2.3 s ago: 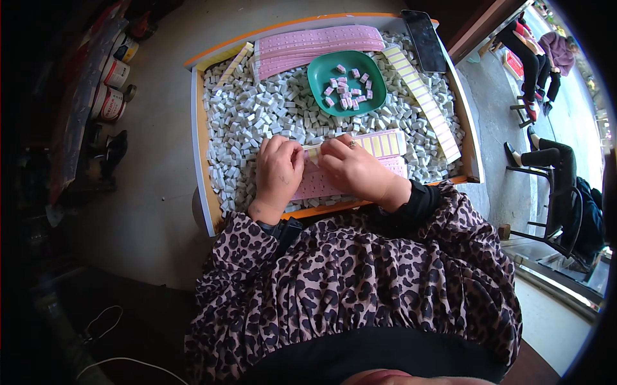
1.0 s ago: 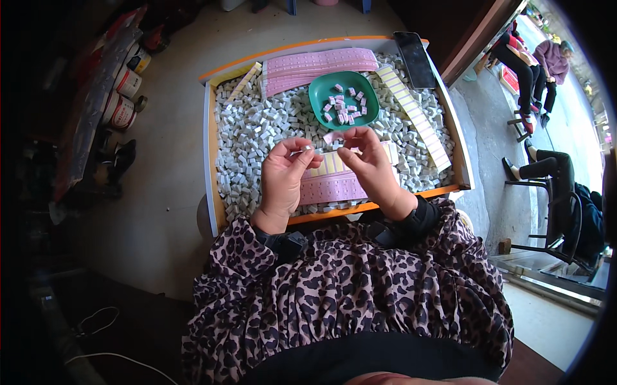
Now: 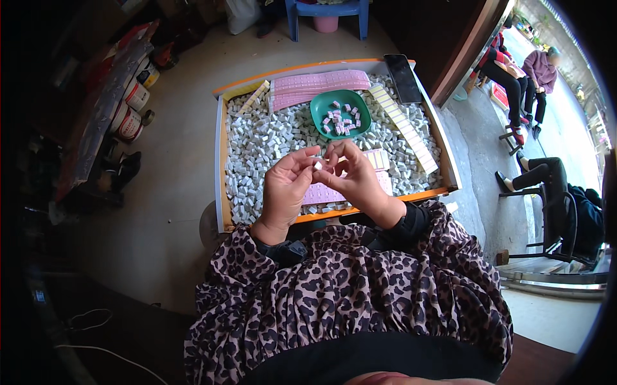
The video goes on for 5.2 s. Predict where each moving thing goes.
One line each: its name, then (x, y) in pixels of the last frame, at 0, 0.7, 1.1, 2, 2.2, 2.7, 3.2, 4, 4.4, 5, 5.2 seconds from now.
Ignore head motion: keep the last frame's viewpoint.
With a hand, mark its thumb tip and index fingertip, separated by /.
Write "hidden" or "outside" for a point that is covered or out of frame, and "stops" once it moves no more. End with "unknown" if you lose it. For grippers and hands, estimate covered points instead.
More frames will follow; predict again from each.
yellow label backing strip: (335, 164) (335, 164) (335, 164) (348, 160) (345, 160) (340, 164) stops
small white block: hidden hidden hidden hidden hidden hidden (314, 165) (318, 162) (319, 161) (319, 163) (317, 152)
small pink sticker: hidden hidden hidden hidden hidden (320, 142) (312, 140) (324, 160) (323, 161) (319, 163) (317, 152)
left hand: (313, 168)/(317, 149) (318, 166)/(318, 156) (319, 119)/(322, 112) (299, 169)/(297, 168) (299, 169)/(297, 168) (296, 150)/(296, 143) (312, 169)/(312, 159) (315, 167)/(318, 153) (316, 166)/(320, 153) (318, 169)/(317, 144) (325, 153)/(325, 134)
right hand: (319, 173)/(332, 162) (332, 168)/(334, 154) (351, 163)/(353, 153) (319, 181)/(313, 173) (326, 184)/(319, 173) (325, 170)/(331, 147) (322, 166)/(323, 145) (326, 166)/(341, 160) (323, 168)/(338, 162) (324, 174)/(329, 163) (337, 163)/(342, 151)

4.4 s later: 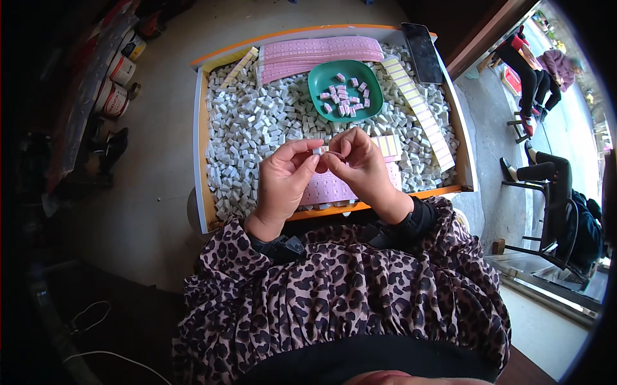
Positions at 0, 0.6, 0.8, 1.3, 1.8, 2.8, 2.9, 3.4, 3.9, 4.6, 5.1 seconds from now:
yellow label backing strip: (345, 152) (345, 152) (345, 152) (359, 150) (357, 153) (351, 156) stops
small white block: (318, 151) (317, 153) (315, 139) hidden hidden hidden hidden hidden hidden hidden hidden
small pink sticker: (323, 150) (317, 153) (315, 139) hidden hidden hidden hidden hidden hidden hidden hidden
small pink sticker: hidden hidden hidden hidden hidden hidden hidden (337, 126) (359, 120) (317, 114) (322, 149)
left hand: (314, 157)/(319, 140) (316, 160)/(316, 129) (326, 140)/(326, 116) (292, 148)/(289, 139) (290, 159)/(289, 152) (291, 156)/(289, 155) (291, 156)/(288, 155) (297, 162)/(295, 159) (349, 201)/(356, 194) (310, 151)/(311, 142) (310, 155)/(316, 141)
right hand: (322, 160)/(342, 153) (324, 166)/(330, 153) (340, 152)/(346, 138) (316, 160)/(314, 148) (308, 165)/(305, 157) (314, 173)/(303, 163) (317, 175)/(306, 166) (345, 152)/(351, 128) (358, 163)/(367, 125) (325, 150)/(330, 126) (322, 161)/(342, 154)

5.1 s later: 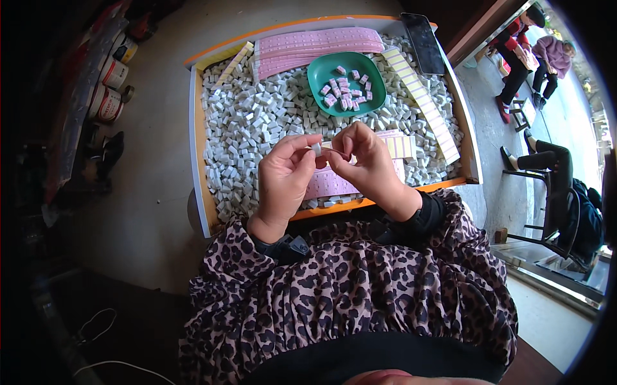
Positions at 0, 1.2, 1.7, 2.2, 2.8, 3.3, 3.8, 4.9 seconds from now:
yellow label backing strip: (355, 152) (355, 152) (350, 151) (354, 146) (368, 147) (373, 147) stops
small white block: hidden hidden hidden hidden hidden (295, 130) (303, 142) (314, 150)
small pink sticker: hidden hidden hidden hidden hidden (332, 125) (329, 134) (318, 149)
left hand: (313, 152)/(319, 137) (319, 158)/(320, 138) (321, 95)/(318, 78) (284, 158)/(285, 148) (309, 152)/(305, 152) (296, 130)/(293, 122) (306, 146)/(310, 138) (307, 156)/(313, 140)
right hand: (326, 157)/(347, 150) (330, 164)/(331, 147) (344, 150)/(345, 134) (304, 155)/(298, 146) (338, 172)/(329, 161) (339, 156)/(346, 129) (332, 151)/(345, 141) (316, 159)/(334, 149)

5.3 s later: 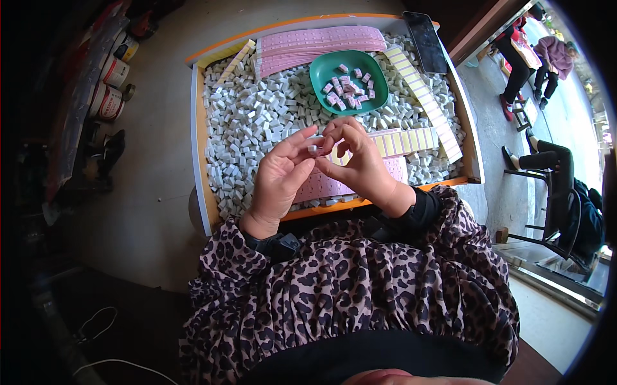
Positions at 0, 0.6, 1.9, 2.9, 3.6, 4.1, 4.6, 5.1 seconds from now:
small white block: (313, 148) (322, 122) hidden hidden hidden hidden hidden hidden
small white block: hidden hidden hidden (305, 144) (315, 147) (316, 150) (316, 145) hidden
small pink sticker: (313, 148) (322, 122) hidden hidden hidden hidden hidden hidden
small pink sticker: hidden hidden hidden (326, 133) (321, 146) (316, 150) (316, 145) hidden
left hand: (311, 154)/(315, 130) (328, 123)/(332, 112) (300, 147)/(297, 143) (308, 149)/(311, 138) (312, 154)/(317, 139) (311, 154)/(315, 129) (315, 149)/(317, 132) (318, 104)/(318, 95)
right hand: (317, 162)/(328, 151) (347, 143)/(353, 125) (338, 174)/(334, 146) (329, 148)/(337, 127) (318, 155)/(340, 148) (313, 158)/(330, 147) (328, 154)/(330, 141) (339, 150)/(340, 137)

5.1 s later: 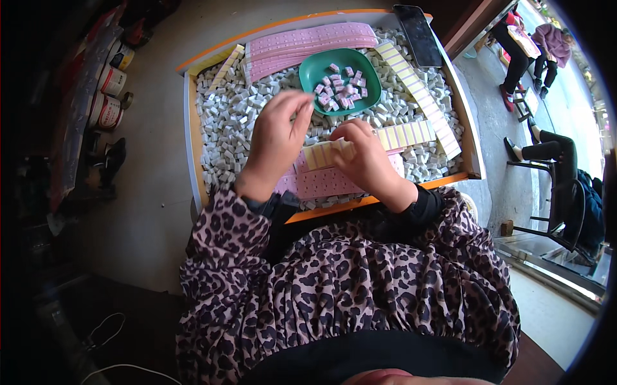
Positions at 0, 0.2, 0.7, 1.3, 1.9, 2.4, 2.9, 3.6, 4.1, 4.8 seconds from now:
yellow label backing strip: (374, 141) (365, 143) (362, 142) (369, 142) stops
small white block: hidden hidden hidden (278, 130) (288, 137) (298, 146) (306, 152) (308, 156) (307, 152) hidden
small pink sticker: hidden hidden hidden (319, 140) (312, 119) (317, 132) (311, 151) (308, 156) (307, 152) hidden
left hand: (308, 106)/(308, 97) (293, 152)/(291, 146) (292, 156)/(290, 152) (283, 135)/(281, 131) (318, 165)/(316, 156) (298, 149)/(300, 136) (301, 156)/(307, 139) (298, 162)/(305, 135) (308, 156)/(312, 138) (292, 150)/(292, 139)
right hand: (333, 151)/(334, 138) (311, 157)/(306, 146) (313, 164)/(306, 154) (329, 159)/(330, 138) (319, 158)/(325, 127) (321, 147)/(331, 131) (313, 159)/(333, 151) (307, 165)/(321, 149) (317, 165)/(320, 150) (355, 140)/(356, 134)

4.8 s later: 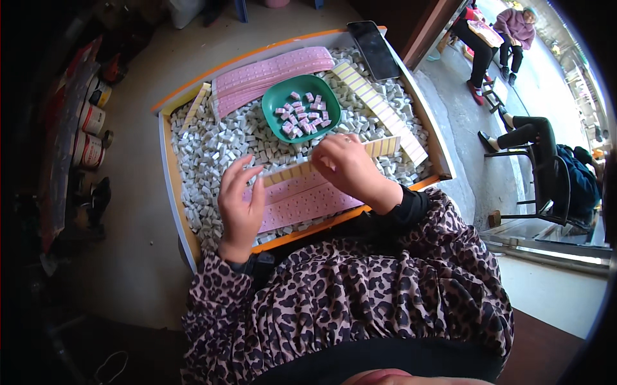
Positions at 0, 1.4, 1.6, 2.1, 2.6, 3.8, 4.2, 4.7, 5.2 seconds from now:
yellow label backing strip: (333, 160) (369, 89) stops
pink label strip: (301, 185) (315, 170) (310, 171) (268, 132) (253, 169) (292, 179) (279, 173) (296, 195) (295, 184)
left hand: (261, 179)/(260, 168) (274, 193)/(268, 176) (266, 191)/(259, 174) (305, 162)/(311, 147) (308, 166)/(312, 156) (224, 199)/(219, 204) (235, 206)/(229, 210) (241, 213)/(235, 217) (233, 202)/(229, 209)
right hand: (320, 161)/(320, 155) (359, 156)/(363, 142) (355, 158)/(358, 150) (319, 167)/(318, 164) (323, 164)/(323, 164) (353, 155)/(354, 152) (309, 174)/(305, 162) (298, 196)/(296, 191) (354, 158)/(355, 154)

